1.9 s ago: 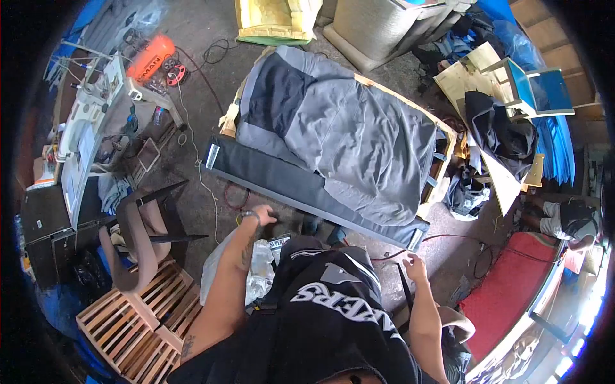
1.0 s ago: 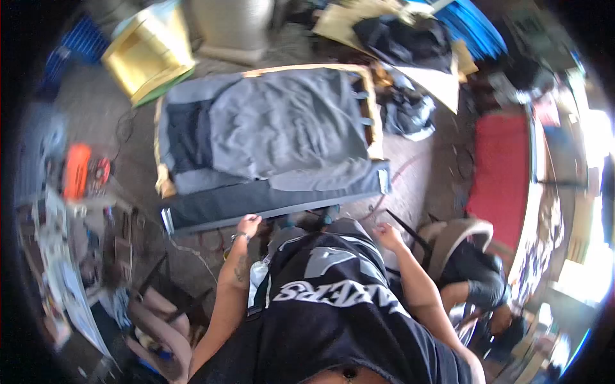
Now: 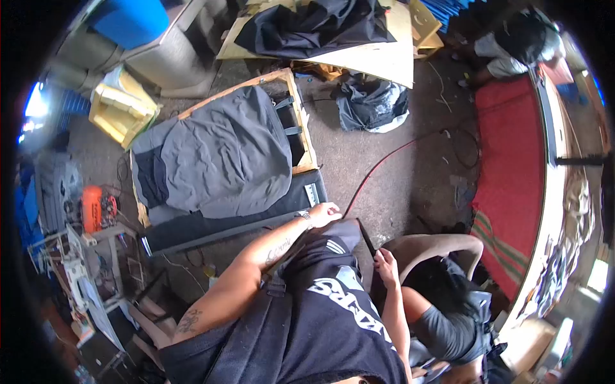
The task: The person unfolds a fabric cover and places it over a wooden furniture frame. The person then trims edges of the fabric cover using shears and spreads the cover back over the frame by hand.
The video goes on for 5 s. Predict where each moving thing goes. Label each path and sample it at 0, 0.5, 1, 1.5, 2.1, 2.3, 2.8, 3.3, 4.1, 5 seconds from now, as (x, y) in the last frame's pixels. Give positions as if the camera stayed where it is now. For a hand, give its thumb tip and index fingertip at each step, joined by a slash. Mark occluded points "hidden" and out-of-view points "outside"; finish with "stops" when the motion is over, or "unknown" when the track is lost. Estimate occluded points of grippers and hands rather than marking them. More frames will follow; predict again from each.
gray fabric cover: (216, 156) (216, 156) (216, 156) (229, 162) (228, 155) (242, 152) (249, 146) (242, 146) (234, 151) (216, 163)
left hand: (340, 217)/(337, 210) (316, 185)/(312, 188) (290, 199)/(296, 205) (279, 189)/(290, 196) (299, 161)/(299, 172) (308, 162)/(311, 171) (312, 161)/(320, 166) (287, 175)/(281, 171) (279, 178)/(277, 174) (294, 218)/(298, 215)
right hand: (378, 253)/(379, 249) (423, 178)/(423, 183) (325, 72)/(330, 73) (252, 94)/(258, 83) (274, 78)/(277, 77) (275, 74)/(274, 71) (273, 69)/(275, 64) (282, 84)/(283, 77) (275, 80)/(281, 80) (280, 128)/(284, 126)

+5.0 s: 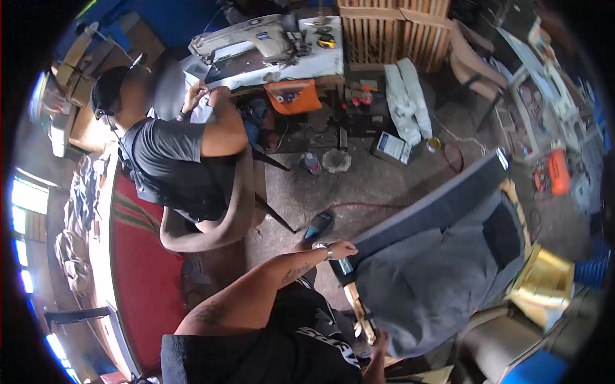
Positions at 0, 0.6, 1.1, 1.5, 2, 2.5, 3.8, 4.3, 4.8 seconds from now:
left hand: (357, 253)/(354, 253) (330, 194)/(329, 195) (322, 181)/(324, 184) (323, 193)/(324, 195) (334, 225)/(333, 225) (313, 276)/(313, 273) unknown
right hand: (383, 329)/(380, 330) (375, 208)/(377, 211) (373, 259)/(372, 264) (368, 236)/(369, 242) (367, 288)/(365, 297) (351, 327)/(351, 330) (352, 332)/(353, 334) unknown

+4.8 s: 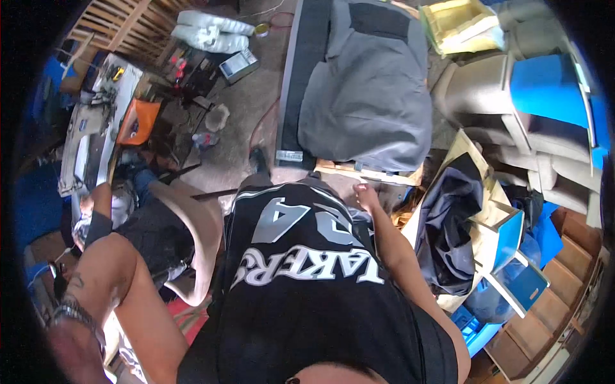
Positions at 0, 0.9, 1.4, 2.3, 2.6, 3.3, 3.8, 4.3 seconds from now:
large metal shears: hidden (74, 226) (74, 226) (74, 226) (74, 226) (74, 226) (124, 153) (260, 115)

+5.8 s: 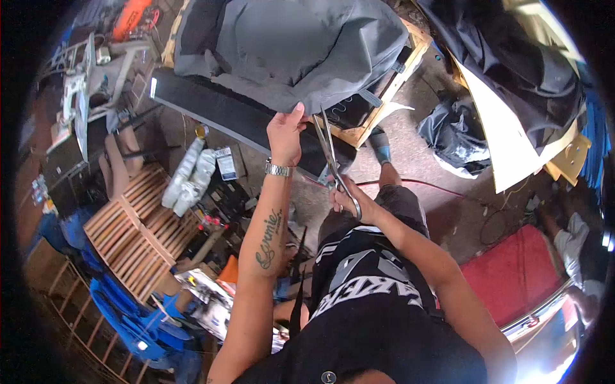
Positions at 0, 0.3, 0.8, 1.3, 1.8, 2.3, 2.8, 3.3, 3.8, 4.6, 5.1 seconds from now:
gray fabric cover: (293, 48) (299, 38) (287, 42) (274, 46) (282, 49) (274, 54) (269, 54) (265, 53) (260, 52) (236, 44) (239, 41)
large metal shears: (332, 161) (328, 164) (317, 147) (312, 160) (319, 155) (315, 152) (314, 157) (308, 153) (345, 187) (280, 70) (279, 64)
left hand: (301, 106)/(297, 113) (311, 108)/(305, 117) (308, 125)/(306, 133) (293, 126)/(293, 132) (302, 129)/(300, 133) (297, 138)/(295, 144) (290, 137)/(290, 139) (270, 127)/(272, 127) (260, 128)/(259, 121) (264, 131)/(249, 119) (262, 125)/(254, 124)
right hand: (335, 196)/(330, 180) (327, 195)/(324, 178) (303, 180)/(311, 175) (290, 193)/(301, 192) (301, 189)/(314, 189) (297, 190)/(309, 186) (294, 192)/(301, 183) (293, 185)/(301, 194) (332, 236)/(338, 217) (265, 117)/(274, 92) (263, 104)/(274, 83)

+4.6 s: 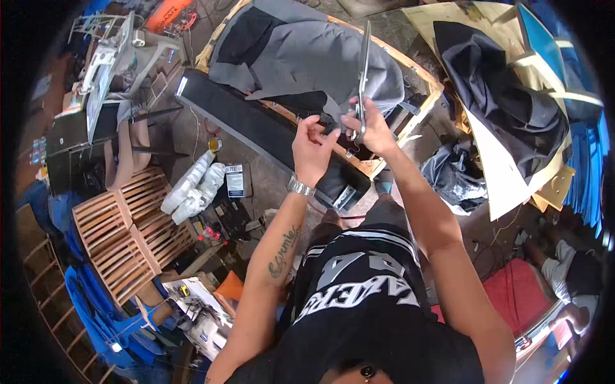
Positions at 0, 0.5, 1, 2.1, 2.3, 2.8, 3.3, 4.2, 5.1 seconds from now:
gray fabric cover: (307, 60) (314, 55) (324, 63) (317, 69) (316, 66) (321, 72) (311, 88) (264, 76) (234, 101)
large metal shears: (362, 88) (360, 84) (402, 141) (348, 144) (347, 146) (378, 138) (397, 112) (381, 126) (333, 143)
left hand: (338, 132)/(323, 121) (339, 126)/(333, 124) (332, 132)/(331, 136) (324, 151)/(322, 155) (320, 152)/(320, 155) (291, 182)/(297, 173) (269, 206)/(271, 211) (281, 115)/(297, 102) (273, 148)/(275, 145)
right hand: (341, 121)/(349, 104) (342, 110)/(347, 98) (420, 180)/(411, 166) (373, 169)/(367, 162) (375, 171)/(368, 159) (377, 125)/(368, 134) (370, 120)/(384, 116) (381, 183)/(378, 162) (355, 167)/(348, 154)

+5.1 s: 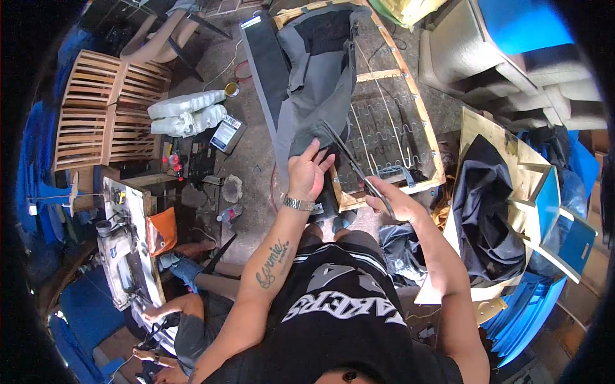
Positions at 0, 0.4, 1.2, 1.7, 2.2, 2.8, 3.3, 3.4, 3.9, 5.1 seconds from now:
gray fabric cover: (317, 82) (303, 82) (334, 86) (338, 92) (344, 86) (339, 84) (335, 84) (332, 85) (331, 93) (325, 117)
large metal shears: (358, 171) (355, 165) (378, 177) (370, 168) (377, 170) (380, 186) (379, 177) (375, 177) (347, 122) (363, 135)
left hand: (316, 141)/(318, 139) (310, 140)/(314, 142) (337, 148)/(338, 153) (344, 152)/(348, 157) (344, 151)/(347, 154) (333, 158)/(339, 157) (316, 158)/(316, 165) (313, 159)/(310, 165) (329, 166)/(323, 170) (360, 166)/(359, 154)
right hand: (364, 199)/(361, 186) (362, 192)/(362, 185) (391, 205)/(385, 195) (383, 194)/(378, 186) (387, 198)/(387, 195) (399, 215)/(392, 202) (397, 199)/(389, 196) (391, 198)/(386, 193) (342, 150)/(345, 132) (368, 169)/(364, 153)

